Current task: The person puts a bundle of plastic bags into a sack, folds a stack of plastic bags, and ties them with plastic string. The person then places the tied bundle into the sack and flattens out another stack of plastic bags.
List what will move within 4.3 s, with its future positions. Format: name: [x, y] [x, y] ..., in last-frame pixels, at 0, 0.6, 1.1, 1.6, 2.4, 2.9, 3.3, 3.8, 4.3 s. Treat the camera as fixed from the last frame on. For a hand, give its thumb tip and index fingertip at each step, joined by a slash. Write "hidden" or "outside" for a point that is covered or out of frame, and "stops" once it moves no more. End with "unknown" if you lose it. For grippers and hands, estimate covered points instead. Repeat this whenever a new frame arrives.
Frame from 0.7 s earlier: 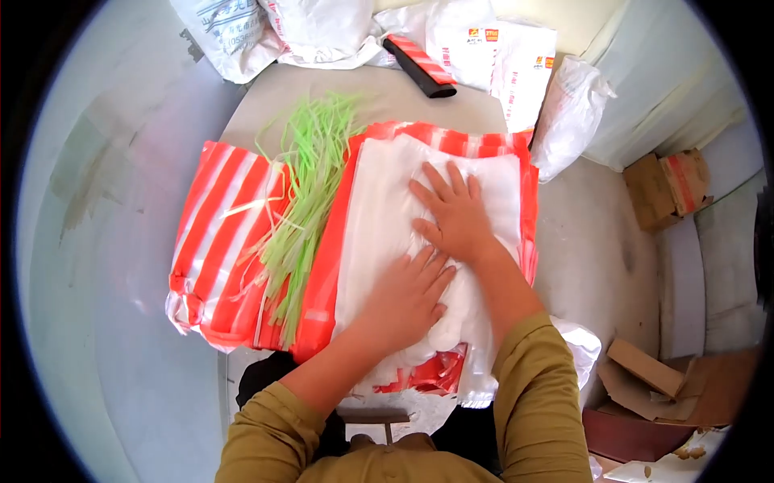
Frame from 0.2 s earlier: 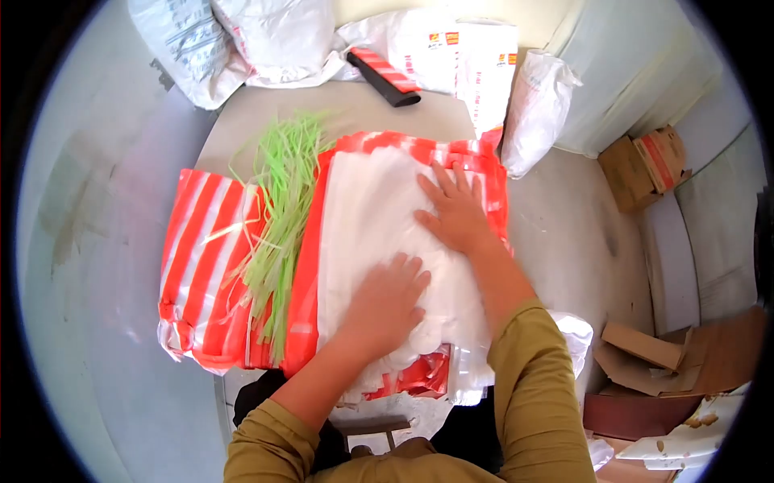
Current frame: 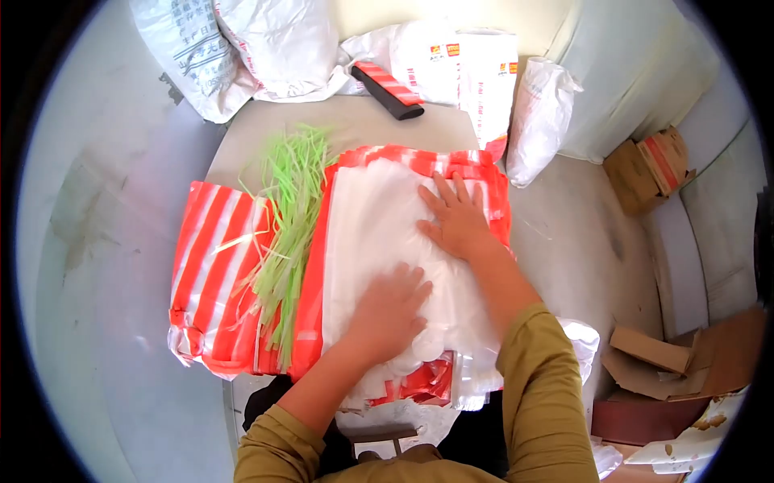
left hand: [417, 320]/[426, 286] [422, 331]/[438, 295] [420, 332]/[436, 297] [417, 332]/[428, 304] [306, 474]/[336, 450] [233, 420]/[272, 413] [247, 404]/[288, 394] [251, 390]/[293, 381] [247, 398]/[285, 384]
right hand: [420, 223]/[424, 187] [386, 185]/[386, 156] [433, 185]/[443, 157] [475, 266]/[474, 240] [522, 431]/[525, 412] [517, 416]/[526, 406] [518, 401]/[528, 388] [527, 408]/[532, 399] [524, 400]/[529, 391]

